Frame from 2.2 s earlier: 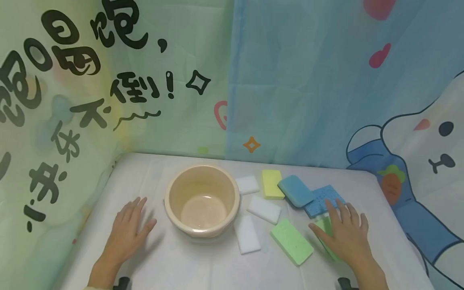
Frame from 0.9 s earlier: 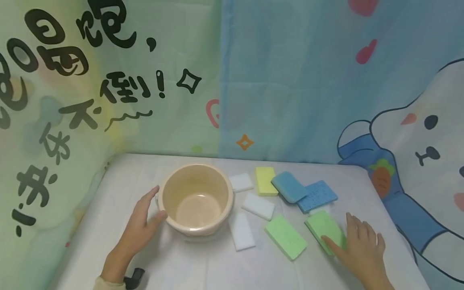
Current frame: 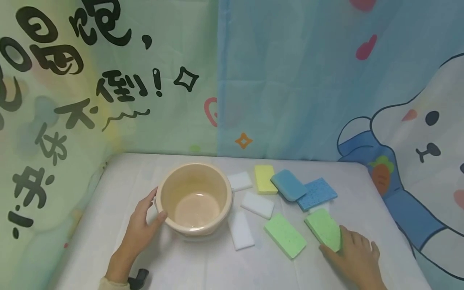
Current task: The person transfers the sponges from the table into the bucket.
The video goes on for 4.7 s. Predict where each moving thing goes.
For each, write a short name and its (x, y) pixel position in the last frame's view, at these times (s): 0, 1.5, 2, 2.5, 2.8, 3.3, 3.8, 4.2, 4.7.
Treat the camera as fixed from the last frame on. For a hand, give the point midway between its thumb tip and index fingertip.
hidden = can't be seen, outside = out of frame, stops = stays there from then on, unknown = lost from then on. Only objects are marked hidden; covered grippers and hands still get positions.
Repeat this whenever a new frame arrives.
green sponge: (325, 230) (305, 217) (288, 203) (267, 187) (249, 182) (207, 179) (191, 188) (191, 204) (192, 209)
right hand: (339, 230) (319, 219) (306, 203) (286, 187) (270, 182) (233, 178) (213, 185) (218, 202) (217, 203)

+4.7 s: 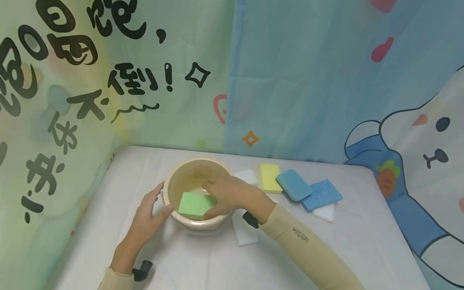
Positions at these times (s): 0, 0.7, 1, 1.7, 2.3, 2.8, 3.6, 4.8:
white foam sponge: (262, 204) (262, 204) (262, 204) (262, 204) (262, 204) (261, 200) (261, 201) (266, 194)
right hand: (223, 200) (246, 187) (265, 188) (281, 198) (283, 198) (281, 199) (281, 201) (287, 193)

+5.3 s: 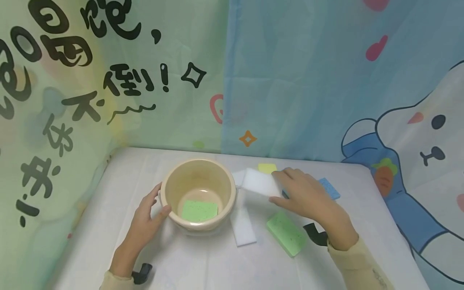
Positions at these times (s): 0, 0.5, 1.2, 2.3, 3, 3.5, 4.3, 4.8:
white foam sponge: (261, 184) (236, 178) (201, 180) (203, 196) stops
right hand: (285, 185) (261, 179) (230, 181) (247, 177) (283, 180) (305, 177) (309, 183) (308, 184)

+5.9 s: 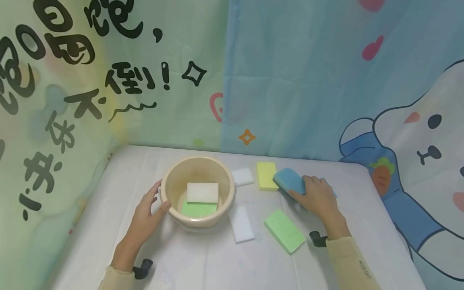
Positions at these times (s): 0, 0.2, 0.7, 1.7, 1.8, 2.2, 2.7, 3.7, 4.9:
smooth blue scouring sponge: (291, 182) (290, 182) (281, 176) (262, 171) (260, 171) (243, 171) (215, 177) (200, 205) (200, 205)
right hand: (308, 182) (308, 181) (301, 176) (284, 170) (281, 170) (266, 171) (239, 175) (220, 187) (285, 189)

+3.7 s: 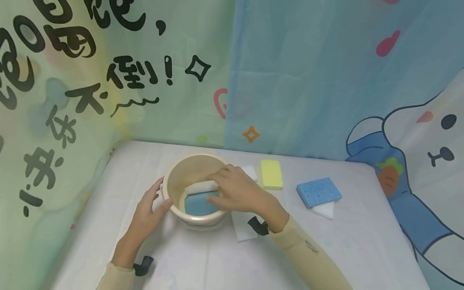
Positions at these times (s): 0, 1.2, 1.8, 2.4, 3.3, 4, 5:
green sponge: (288, 232) (288, 232) (288, 232) (286, 229) (286, 227) (279, 206) (239, 174)
right hand: (224, 186) (290, 189) (301, 206) (301, 224) (302, 224) (295, 205) (260, 176)

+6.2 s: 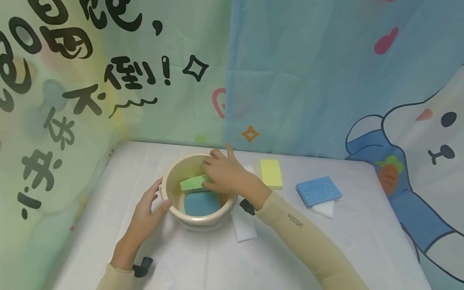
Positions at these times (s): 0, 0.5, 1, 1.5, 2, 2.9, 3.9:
right hand: (220, 175) (228, 173) (253, 171) (272, 182) (270, 199) (260, 224) (266, 215)

